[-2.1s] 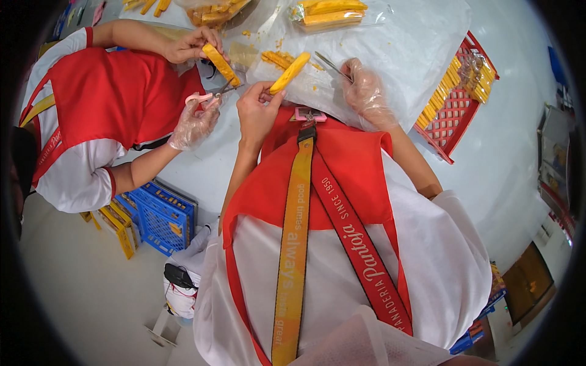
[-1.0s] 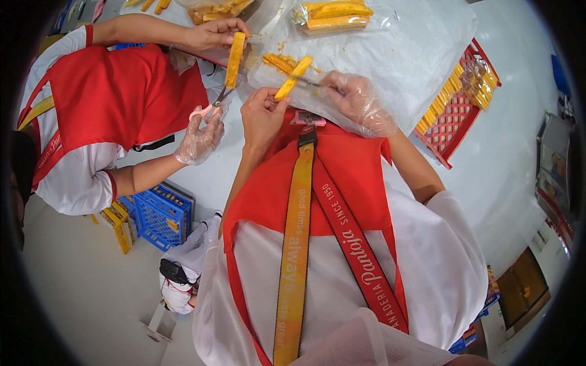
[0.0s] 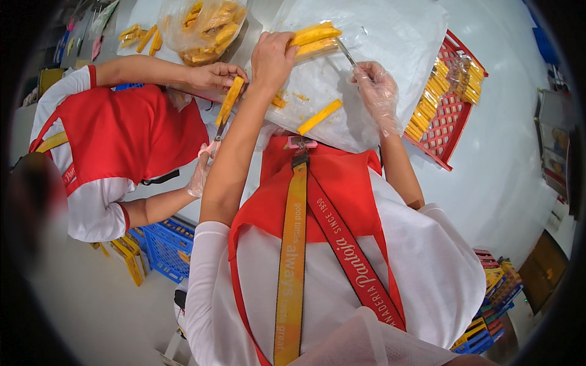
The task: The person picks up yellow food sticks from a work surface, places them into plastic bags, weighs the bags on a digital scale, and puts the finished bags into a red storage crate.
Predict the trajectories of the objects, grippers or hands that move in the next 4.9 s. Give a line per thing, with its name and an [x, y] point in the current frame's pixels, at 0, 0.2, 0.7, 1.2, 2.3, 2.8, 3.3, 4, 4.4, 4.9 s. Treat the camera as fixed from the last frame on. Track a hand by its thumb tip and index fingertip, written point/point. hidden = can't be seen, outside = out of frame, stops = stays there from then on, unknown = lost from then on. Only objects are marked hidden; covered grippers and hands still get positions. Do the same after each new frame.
small steel scissors: [349, 56] [338, 48] [316, 96] [317, 93] [341, 71] stops
yellow food stick: [316, 36] [307, 44] [287, 100] [288, 100] [363, 73] [396, 56] [371, 56] [354, 79] [345, 78] [337, 78]
small clear bag of yellow sticks: [314, 41] [314, 41] [314, 41] [314, 41] [314, 43] [316, 50] [322, 83] [302, 112] [297, 113] [291, 112]
left hand: [296, 48]/[291, 34] [288, 62]/[284, 49] [281, 115]/[276, 104] [282, 117]/[277, 108] [309, 68]/[289, 37] [309, 62]/[296, 37] [304, 78]/[306, 71] [274, 106]/[281, 95] [270, 103]/[281, 105] [264, 98]/[275, 102]
right hand: [356, 71]/[356, 70] [347, 62]/[348, 60] [326, 103]/[326, 103] [331, 97]/[332, 98] [373, 73]/[375, 68] [407, 57]/[408, 57] [392, 49]/[384, 50] [379, 77]/[368, 70] [368, 73]/[365, 66] [365, 73]/[361, 69]

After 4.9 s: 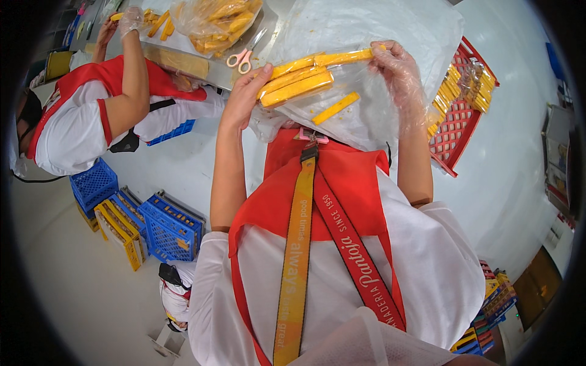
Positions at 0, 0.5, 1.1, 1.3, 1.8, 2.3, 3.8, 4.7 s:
yellow food stick: [336, 108] [336, 108] [336, 108] [336, 108] [336, 108] [336, 108] [340, 81] [345, 105]
yellow food stick: [346, 57] [339, 63] [328, 74] [331, 70] [306, 84] [286, 97] hidden hidden
small clear bag of yellow sticks: [296, 81] [294, 87] [295, 89] [292, 87] [290, 92] [286, 97] [270, 97] [284, 94]
left hand: [269, 65]/[280, 74] [267, 64]/[280, 73] [267, 64]/[280, 77] [262, 64]/[276, 78] [258, 65]/[276, 76] [259, 66]/[275, 77] [246, 86]/[251, 80] [258, 61]/[271, 69]
right hand: [375, 48]/[371, 46] [375, 51]/[372, 50] [363, 61]/[367, 60] [366, 60]/[371, 61] [346, 80]/[342, 80] [328, 103]/[324, 91] [363, 94]/[362, 75] [336, 127]/[318, 79]

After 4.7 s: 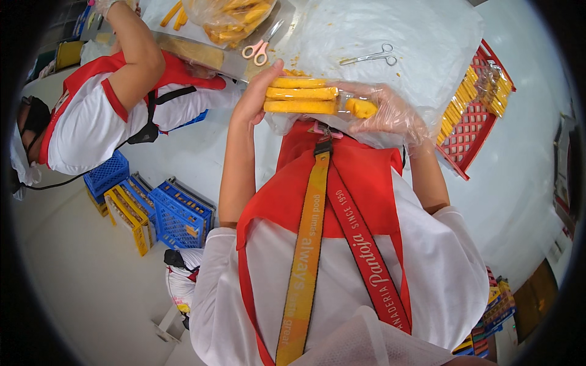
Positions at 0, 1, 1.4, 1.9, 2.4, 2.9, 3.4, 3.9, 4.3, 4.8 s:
yellow food stick: [361, 108] [371, 91] [349, 79] [327, 79] [336, 82] [330, 86] [334, 77] [343, 69] [349, 81] [339, 75]
small clear bag of yellow sticks: [300, 96] [279, 66] [282, 65] [280, 60] [276, 55] [277, 59] [287, 51] [292, 47] [295, 46] [290, 45]
left hand: [275, 63]/[288, 70] [247, 50]/[258, 43] [260, 53]/[263, 44] [261, 54]/[250, 42] [267, 50]/[244, 34] [261, 57]/[249, 41] [289, 53]/[268, 33] [300, 47]/[266, 31] [308, 49]/[267, 27] [304, 50]/[264, 29]
right hand: [351, 135]/[335, 85] [375, 106]/[368, 80] [348, 94]/[344, 70] [347, 97]/[331, 69] [340, 99]/[332, 69] [340, 99]/[328, 74] [342, 90]/[333, 68] [353, 76]/[346, 68] [355, 73]/[345, 71] [345, 69]/[340, 70]

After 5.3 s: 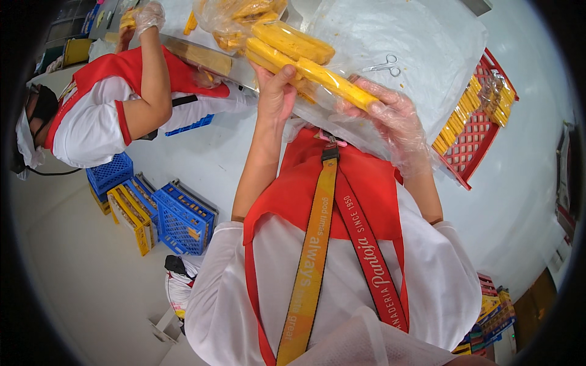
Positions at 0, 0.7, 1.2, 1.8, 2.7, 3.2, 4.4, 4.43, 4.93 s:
yellow food stick: [338, 85] [330, 80] [319, 75] [327, 73] [350, 84] stops
small clear bag of yellow sticks: [288, 52] [271, 51] [261, 44] [266, 52] [236, 68] [236, 83] [224, 98] stops
left hand: [288, 66]/[263, 38] [280, 67]/[242, 39] [276, 60]/[233, 35] [254, 54]/[224, 35] [226, 68]/[231, 30] [221, 84]/[239, 54] [206, 105]/[228, 69] stops
right hand: [371, 104]/[354, 82] [369, 97]/[349, 77] [356, 93]/[341, 77] [365, 92]/[354, 78] [245, 28]/[236, 28] [247, 12]/[246, 5] [270, 37]/[271, 34] [268, 41]/[269, 37] outside

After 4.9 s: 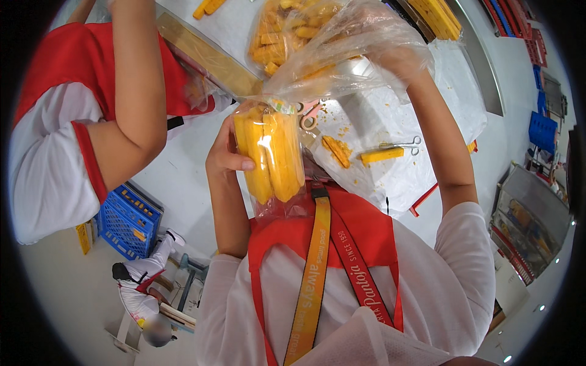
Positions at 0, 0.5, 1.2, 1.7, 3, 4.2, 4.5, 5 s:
small clear bag of yellow sticks: [269, 154] [260, 140] [268, 139] [267, 146] [271, 129] [320, 150] [314, 152] [349, 197]
yellow food stick: hidden hidden hidden hidden [403, 132] [400, 195] [386, 222] [391, 226]
left hand: [251, 164]/[265, 103] [236, 152]/[241, 86] [247, 147]/[252, 87] [247, 156]/[250, 95] [249, 135]/[239, 90] [289, 165]/[276, 110] [278, 172]/[282, 109] [268, 164]/[293, 110]
right hand: [360, 29]/[357, 25] [316, 26]/[315, 23] [317, 34]/[316, 27] [306, 54]/[306, 41] [421, 153]/[416, 139] [408, 208]/[409, 195] [395, 233]/[401, 222] [396, 230]/[402, 223]

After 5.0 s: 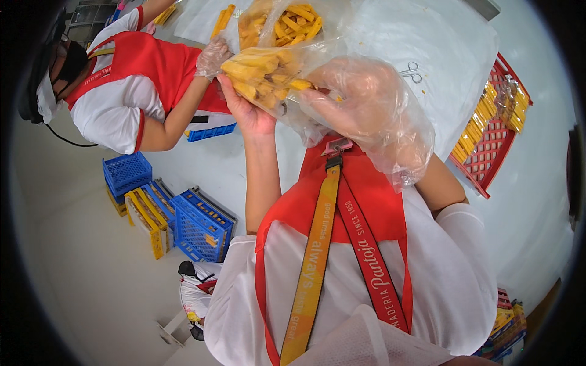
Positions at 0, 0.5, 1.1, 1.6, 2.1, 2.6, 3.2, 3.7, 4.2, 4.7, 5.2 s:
small clear bag of yellow sticks: [262, 78] [258, 69] [260, 53] [261, 28] outside [434, 18] outside outside outside outside [514, 122]
small clear bag of yellow sticks: outside outside outside outside outside outside outside [312, 66] [322, 96] [307, 111] [297, 147]
left hand: [217, 78]/[241, 55] [220, 71]/[238, 49] [222, 50]/[247, 30] [230, 23]/[252, 8] outside outside outside [299, 75]/[303, 63] [311, 105]/[311, 93] [295, 125]/[295, 110] [287, 161]/[286, 144]
right hand: [317, 93]/[321, 84] [299, 77]/[309, 77] [305, 77]/[294, 67] [304, 51]/[297, 42] [348, 21]/[340, 19] [468, 48]/[461, 46] outside [447, 15]/[442, 21] [443, 23]/[440, 30] outside [526, 115]/[523, 107]

